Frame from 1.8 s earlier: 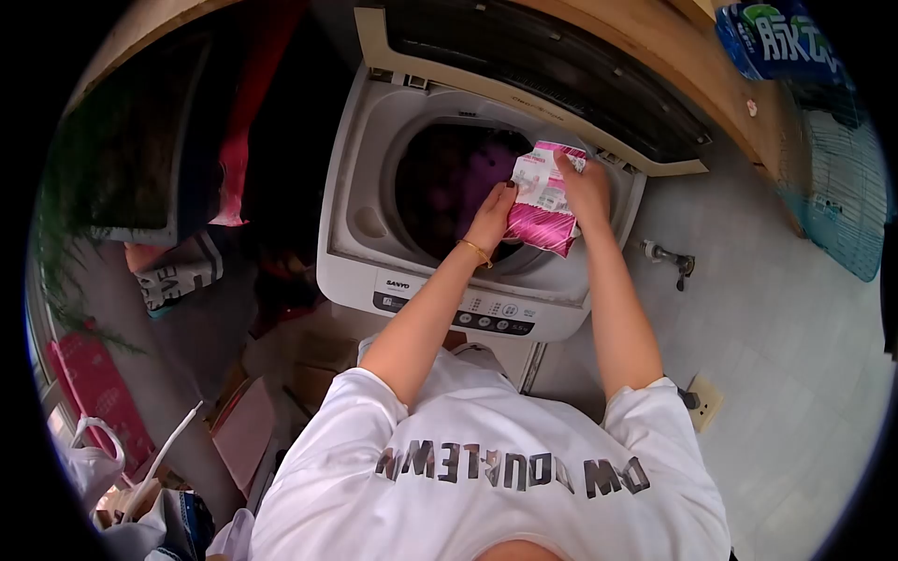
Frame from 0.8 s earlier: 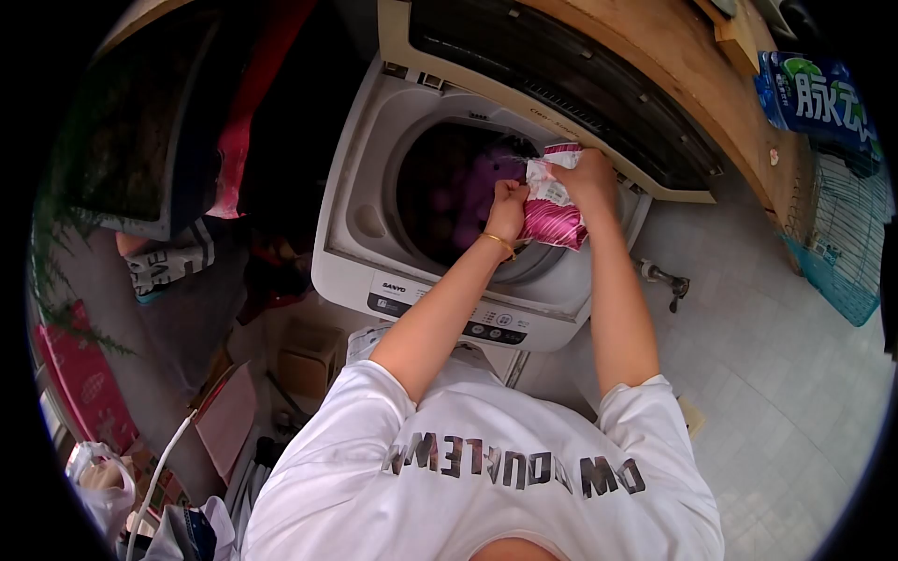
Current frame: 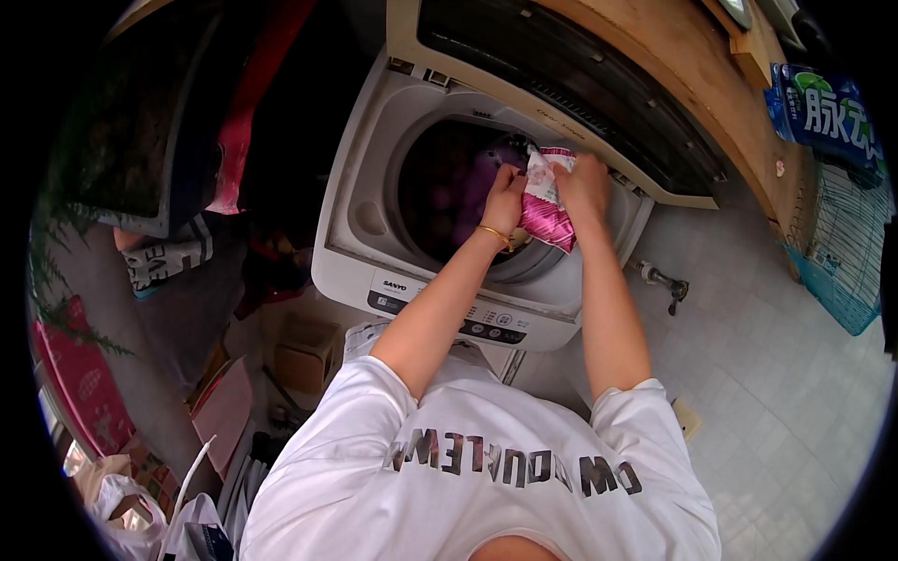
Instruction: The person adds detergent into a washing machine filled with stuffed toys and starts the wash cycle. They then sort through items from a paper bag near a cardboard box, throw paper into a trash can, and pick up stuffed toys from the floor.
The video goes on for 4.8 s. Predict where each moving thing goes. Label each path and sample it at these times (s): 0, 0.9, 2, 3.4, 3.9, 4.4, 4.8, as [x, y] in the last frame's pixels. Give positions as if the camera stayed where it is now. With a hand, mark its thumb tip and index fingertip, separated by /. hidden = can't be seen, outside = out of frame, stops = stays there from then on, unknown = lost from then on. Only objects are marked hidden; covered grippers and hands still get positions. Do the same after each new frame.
pink and white detergent bag: [547, 198] [540, 196] [536, 193] [532, 193] [533, 192] [535, 199] [526, 206]
left hand: [523, 178]/[525, 180] [517, 174]/[519, 177] [512, 172]/[516, 172] [508, 178]/[512, 181] [507, 172]/[504, 174] [514, 194]/[517, 188] [496, 194]/[496, 188]
right hand: [553, 165]/[571, 163] [543, 162]/[553, 165] [539, 162]/[554, 164] [541, 160]/[554, 164] [549, 164]/[556, 165] [560, 202]/[550, 192] [561, 205]/[550, 195]

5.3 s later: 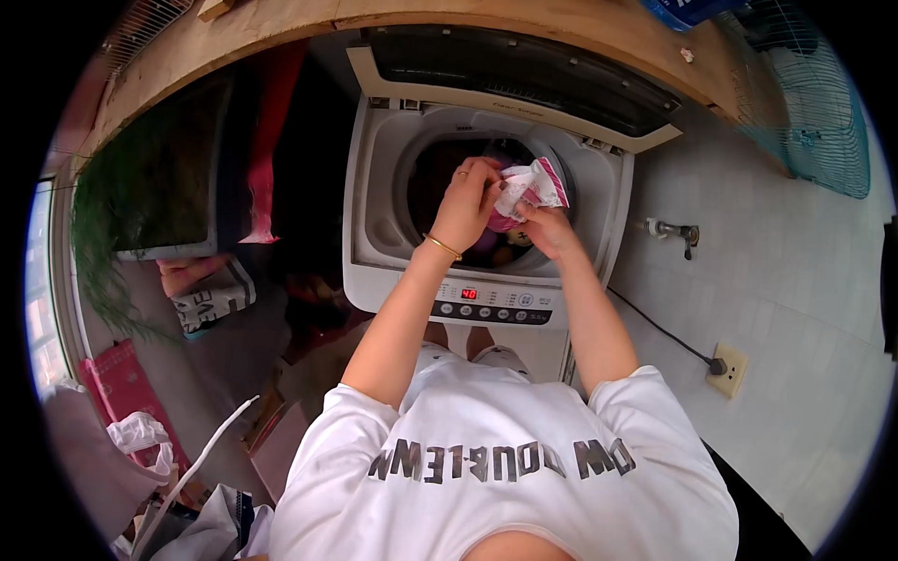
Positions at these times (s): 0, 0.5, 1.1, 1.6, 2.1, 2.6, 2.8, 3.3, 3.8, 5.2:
pink and white detergent bag: [526, 191] [508, 186] [491, 218] [476, 211] [409, 148] [287, 61] [271, 62] [294, 66] [486, 159] [493, 203]
left hand: [501, 191]/[497, 180] [498, 201]/[479, 168] [469, 194]/[483, 173] [432, 189]/[441, 196] [364, 202]/[352, 170] [375, 258]/[373, 228] [370, 268]/[368, 242] [358, 271]/[355, 246] [443, 202]/[432, 181] [485, 172]/[481, 174]
right hand: [522, 202]/[516, 183] [526, 195]/[519, 174] [522, 199]/[514, 191] [530, 192]/[507, 180] [418, 161]/[424, 144] [285, 70]/[294, 49] [267, 61]/[271, 41] [297, 77]/[314, 56] [492, 179]/[505, 161] [513, 188]/[507, 197]

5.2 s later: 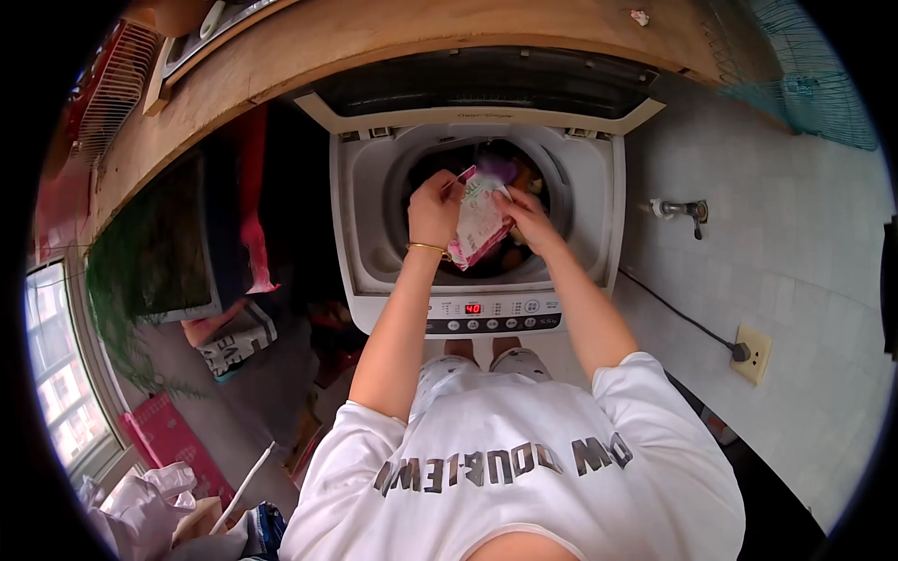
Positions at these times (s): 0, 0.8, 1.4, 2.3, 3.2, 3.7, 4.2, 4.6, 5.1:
pink and white detergent bag: [478, 216] [473, 222] [474, 223] [471, 214] [467, 206] [494, 223] [477, 236] [412, 214] [252, 125]
left hand: [462, 187]/[459, 190] [456, 182]/[456, 180] [451, 201]/[452, 196] [440, 213]/[441, 205] [440, 193]/[445, 203] [468, 224]/[458, 225] [469, 220]/[447, 191] [377, 199]/[394, 182] [351, 267]/[363, 237]
right hand: [497, 197]/[494, 205] [482, 187]/[478, 204] [487, 187]/[488, 210] [484, 221]/[484, 194] [489, 235]/[493, 208] [491, 248]/[475, 227] [489, 268]/[482, 231] [427, 238]/[431, 201] [253, 130]/[266, 113]

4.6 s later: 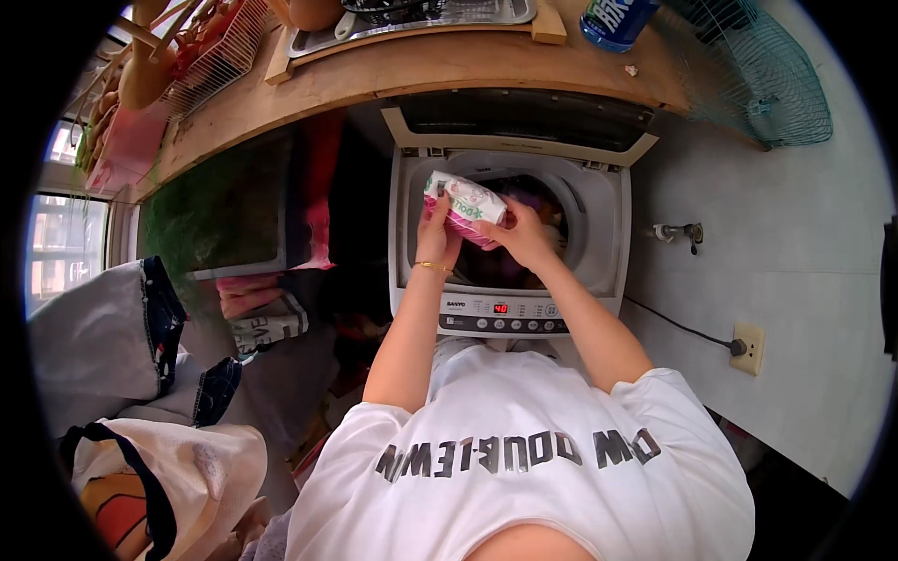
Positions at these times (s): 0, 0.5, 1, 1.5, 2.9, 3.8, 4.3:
pink and white detergent bag: [464, 209] [337, 123] hidden hidden hidden hidden hidden
blue plastic bottle: [617, 18] [617, 18] [617, 18] [617, 18] outside [587, 305] [587, 339]
blue bottle cap: hidden hidden outside hidden outside [597, 257] [619, 357]
left hand: [439, 194]/[450, 186] [409, 246]/[418, 230] [394, 258]/[402, 234] [417, 247]/[424, 224] [494, 242]/[498, 206] [590, 292]/[604, 229] [594, 367]/[621, 306]
right hand: [477, 224]/[480, 201] [340, 127]/[352, 117] [310, 120]/[307, 105] [343, 144]/[332, 113] outside [561, 347]/[575, 270] [569, 374]/[568, 296]

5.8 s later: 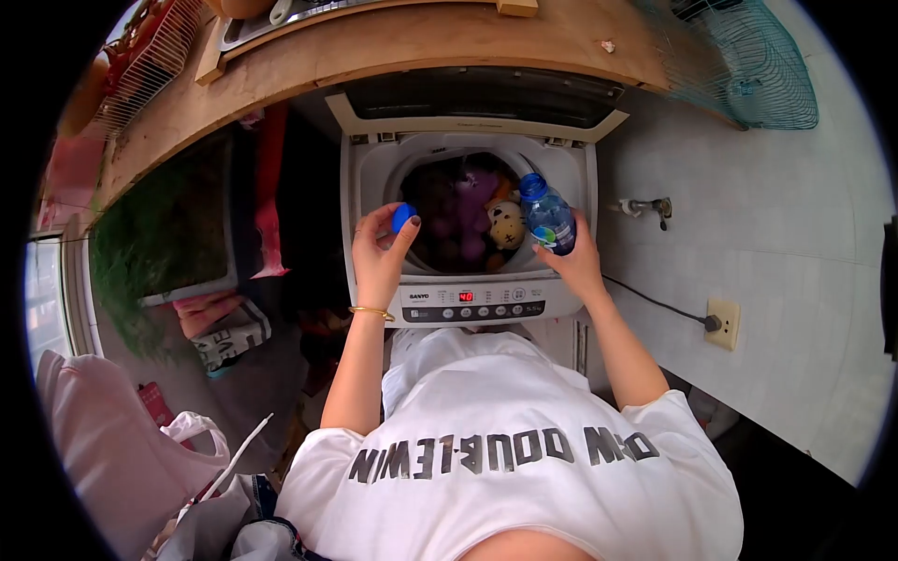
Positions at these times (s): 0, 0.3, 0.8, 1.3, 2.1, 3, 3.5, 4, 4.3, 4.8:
blue plastic bottle: [549, 217] [538, 194] [532, 177] [528, 167] [525, 158] [521, 179] [503, 200] [515, 211] [512, 223] [519, 234]
blue bottle cap: [404, 219] [398, 218] [401, 216] [399, 219] [394, 219] [431, 195] [443, 176] [459, 200] [465, 204] [476, 207]
left hand: [415, 221]/[402, 209] [409, 221]/[397, 211] [411, 219]/[400, 209] [409, 222]/[399, 212] [406, 222]/[396, 211] [433, 203]/[433, 189] [444, 179]/[445, 173] [447, 192]/[463, 188] [457, 196]/[469, 190] [489, 218]/[470, 199]
right hand: [539, 248]/[567, 210] [536, 228]/[561, 190] [538, 209]/[557, 171] [537, 200]/[553, 160] [525, 190]/[545, 152] [505, 212]/[531, 170] [496, 238]/[520, 182] [511, 244]/[537, 197] [517, 254]/[536, 206] [519, 271]/[539, 219]

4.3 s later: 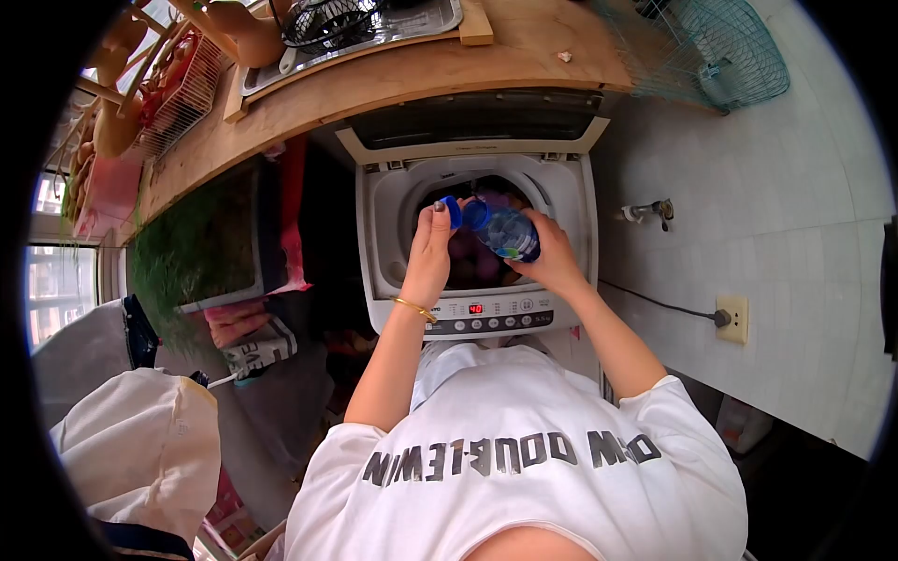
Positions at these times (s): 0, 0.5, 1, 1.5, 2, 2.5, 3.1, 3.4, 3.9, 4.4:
blue plastic bottle: [504, 231] [509, 240] [511, 242] [518, 239] [513, 264] [606, 63] outside outside hidden hidden
blue bottle cap: [450, 213] [461, 215] [469, 224] [478, 223] [479, 219] outside hidden hidden hidden hidden
left hand: [439, 205]/[456, 202] [472, 223]/[457, 209] [482, 227]/[455, 229] [491, 231]/[462, 227] [492, 234]/[480, 206] [458, 222]/[436, 180] [446, 258]/[435, 209] [449, 257]/[438, 210] [457, 233]/[456, 214] [460, 190]/[465, 182]
right hand: [512, 260]/[524, 213] [512, 274]/[526, 225] [529, 267]/[537, 222] [533, 265]/[546, 219] [523, 310]/[509, 258] [582, 115]/[580, 59] outside [530, 10]/outside [511, 221]/[504, 216] [487, 177]/[479, 180]

